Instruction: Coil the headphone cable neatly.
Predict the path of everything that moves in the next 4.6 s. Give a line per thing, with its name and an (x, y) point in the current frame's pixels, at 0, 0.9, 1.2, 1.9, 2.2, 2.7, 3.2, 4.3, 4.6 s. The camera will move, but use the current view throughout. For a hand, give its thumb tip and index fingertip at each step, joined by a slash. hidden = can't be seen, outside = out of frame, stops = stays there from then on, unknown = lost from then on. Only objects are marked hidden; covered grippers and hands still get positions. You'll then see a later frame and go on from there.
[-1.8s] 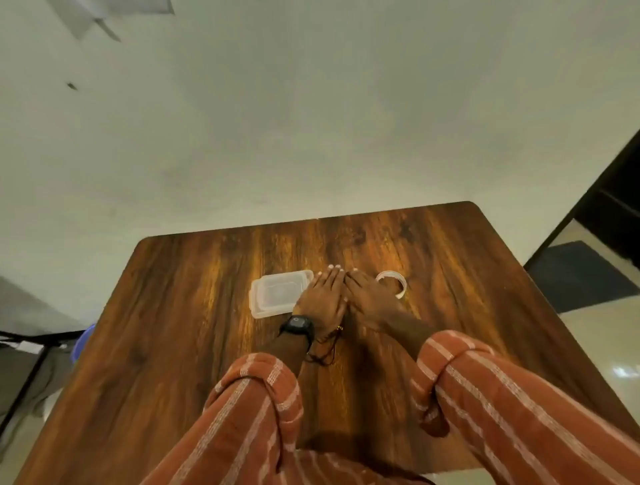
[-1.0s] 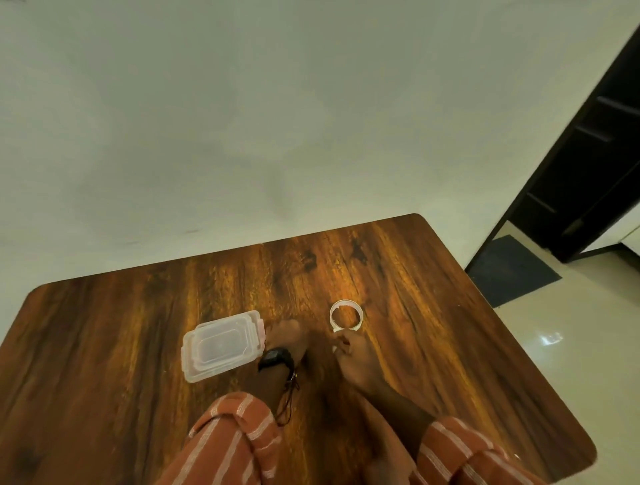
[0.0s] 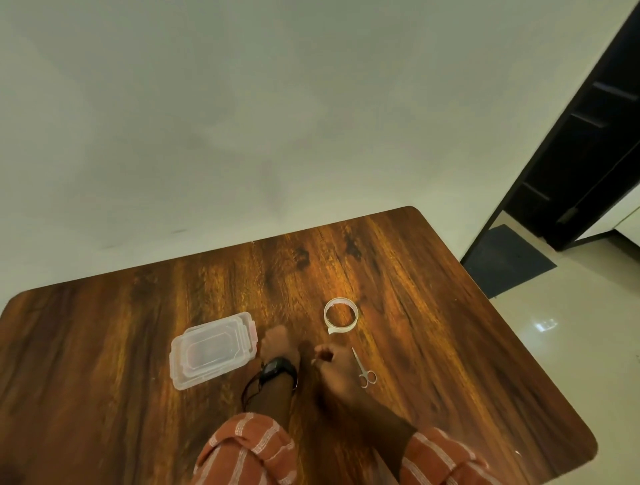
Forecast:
black wired earphones: (293, 385) (212, 424) outside outside (374, 419) outside hidden hidden outside
left hand: (288, 343)/(282, 340) (143, 163)/(149, 204) unknown
right hand: (313, 363)/(310, 352) (173, 170)/(178, 178) (123, 102)/(84, 97) (199, 231)/(176, 292) (235, 199)/(209, 252) (142, 391)/(110, 409) (203, 141)/(191, 205) (134, 361)/(114, 420) (212, 98)/(212, 172)

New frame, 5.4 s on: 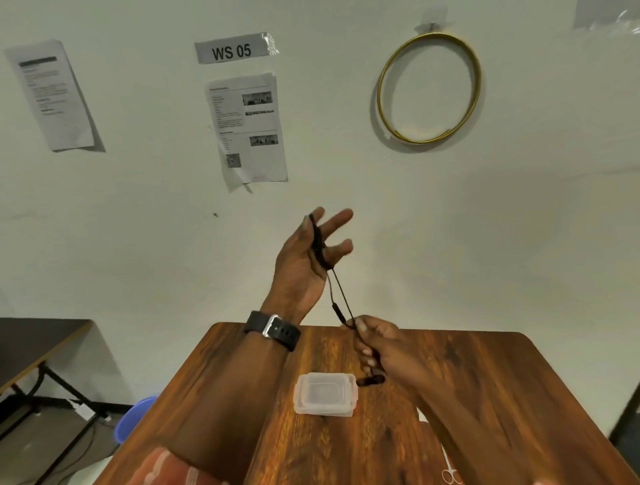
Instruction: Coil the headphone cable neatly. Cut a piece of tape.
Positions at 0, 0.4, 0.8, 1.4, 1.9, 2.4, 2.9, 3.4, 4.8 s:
black wired earphones: (322, 255) (353, 318) (344, 304) (354, 430) (362, 471) stops
roll of white tape: (422, 414) (422, 414) (422, 414) (422, 414) (422, 414) (422, 414) (429, 410) (367, 376) (368, 387)
left hand: (312, 220)/(328, 212) (355, 302)/(383, 307) (328, 288)/(359, 286) (342, 417)/(350, 420) (351, 464)/(354, 474) (356, 463)/(348, 452) (337, 441)/(335, 432) (372, 380)/(360, 363) (348, 348)/(344, 345)
right hand: (357, 323)/(341, 332) (384, 273)/(375, 286) (360, 304)/(348, 321) (366, 425)/(364, 440) (370, 471)/(370, 473) (400, 445)/(403, 444) (419, 417)/(426, 404) (378, 387)/(378, 384) (381, 380)/(377, 384)

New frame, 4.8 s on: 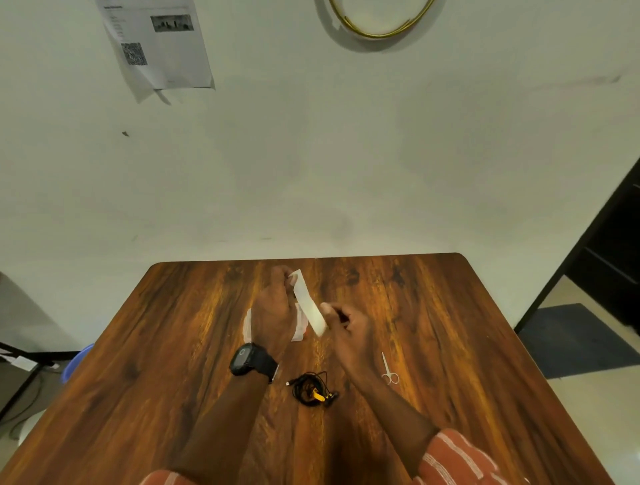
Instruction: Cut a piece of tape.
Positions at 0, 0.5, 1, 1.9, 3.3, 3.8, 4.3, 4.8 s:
roll of white tape: (313, 316) (306, 325) (297, 335) (306, 317) (301, 302) (300, 353) (327, 364) (336, 349)
small metal scissors: (388, 372) hidden hidden (368, 302) (324, 272) (367, 347) (402, 408) (402, 408)
piece of white tape: hidden hidden hidden hidden hidden (297, 309) (319, 325) (313, 311)

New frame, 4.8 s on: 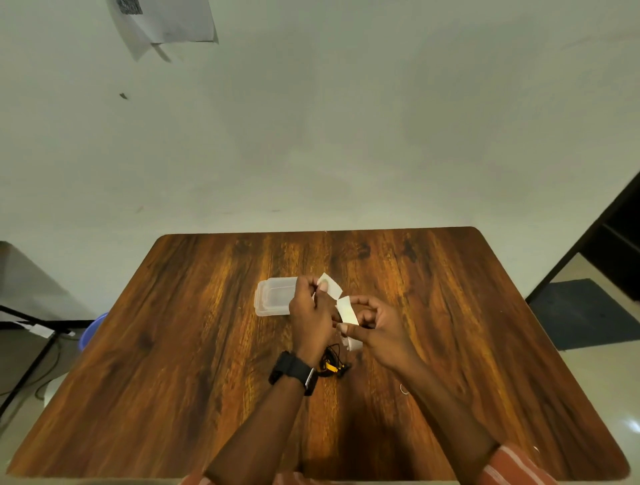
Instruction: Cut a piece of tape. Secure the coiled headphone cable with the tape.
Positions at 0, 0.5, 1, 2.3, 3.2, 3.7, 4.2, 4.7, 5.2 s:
black wired earphones: (333, 363) (333, 363) (333, 363) (325, 361) (325, 362) (321, 358) (324, 359) (331, 358) (336, 327)
roll of white tape: (349, 323) (395, 365) (409, 372) stops
piece of white tape: (329, 286) (309, 310) (340, 325) (384, 366) (353, 367) (336, 345) (336, 348) (351, 341) (351, 325)
left hand: (322, 282)/(324, 284) (307, 314)/(304, 310) (338, 329)/(337, 322) (322, 351)/(320, 347) (321, 353)/(322, 352) (321, 375)/(322, 360) (303, 377)/(308, 372) (328, 361)/(327, 362) (337, 318)/(337, 331)
right hand: (339, 331)/(344, 305) (391, 370)/(399, 362) (350, 323)/(340, 341) (386, 369)/(383, 371) (355, 369)/(353, 370) (340, 349)/(336, 347) (341, 350)/(334, 349) (358, 343)/(351, 343) (355, 328)/(353, 326)

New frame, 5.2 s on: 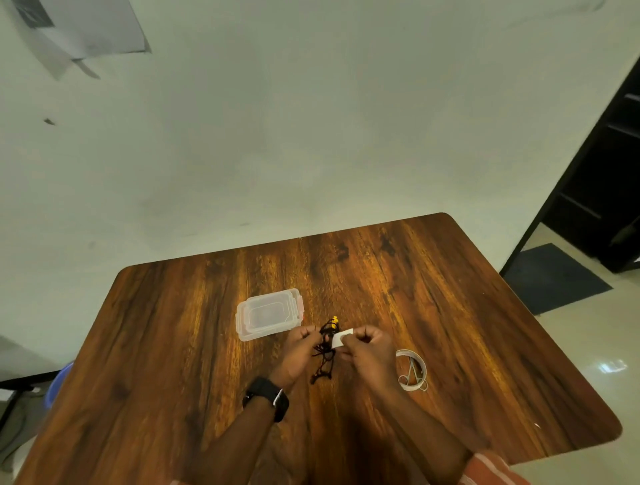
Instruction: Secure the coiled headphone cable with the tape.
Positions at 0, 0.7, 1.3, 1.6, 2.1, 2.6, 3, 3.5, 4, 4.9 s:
black wired earphones: (326, 342) (328, 333) (324, 331) (323, 331) (327, 319) (318, 316) (319, 316) (313, 304) (299, 305) (302, 315)
piece of white tape: (342, 338) (336, 335) (324, 329) (323, 312) (326, 292) (313, 294) (313, 291) (307, 283) (284, 288) (307, 301)
left hand: (326, 333)/(328, 346) (324, 337)/(327, 329) (328, 336)/(316, 321) (320, 306)/(318, 306) (320, 283)/(318, 297) (307, 280)/(311, 276) (310, 286)/(315, 293) (307, 282)/(302, 299) (282, 290)/(280, 303) (248, 301)/(243, 305)
right hand: (346, 341)/(344, 339) (343, 334)/(334, 335) (360, 313)/(316, 325) (356, 299)/(326, 313) (334, 297)/(333, 285) (321, 300)/(323, 289) (316, 292)/(317, 282) (335, 276)/(331, 275) (347, 311)/(319, 310) (309, 316)/(303, 308)

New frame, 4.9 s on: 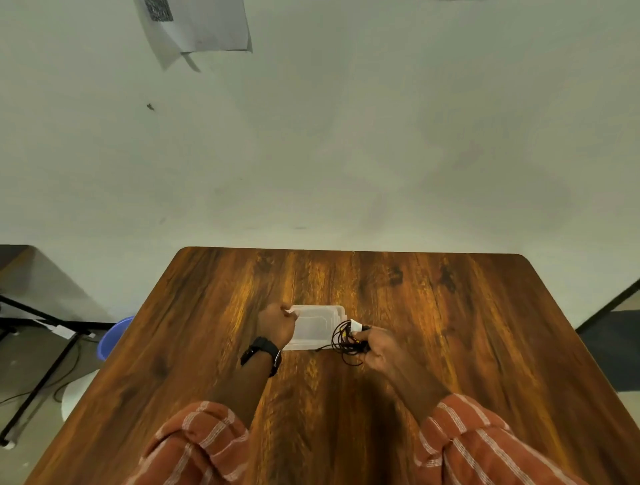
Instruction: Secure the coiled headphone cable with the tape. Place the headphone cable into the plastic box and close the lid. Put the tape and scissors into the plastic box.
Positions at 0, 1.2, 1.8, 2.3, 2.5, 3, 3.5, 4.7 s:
black wired earphones: (348, 340) (326, 323) (332, 333) (319, 334) (349, 329) (330, 330) (340, 332) (340, 332)
piece of white tape: (355, 326) (330, 313) (338, 330) stops
clear plastic box: (314, 331) (314, 331) (336, 331) stops
clear plastic lid: (314, 326) (279, 368) (271, 322) (259, 314) (261, 312) (289, 309) (338, 320) (341, 334)
left hand: (295, 313)/(290, 314) (245, 356)/(251, 351) (239, 330)/(243, 331) (231, 329)/(231, 330) (231, 327)/(230, 328) (260, 317)/(261, 316) (309, 310)/(312, 315) (313, 326)/(307, 332)
right hand: (354, 343)/(350, 333) (330, 322)/(330, 316) (341, 317)/(339, 319) (326, 326)/(323, 318) (308, 339)/(308, 327) (334, 326)/(334, 320) (381, 325)/(381, 324) (385, 344)/(386, 346)

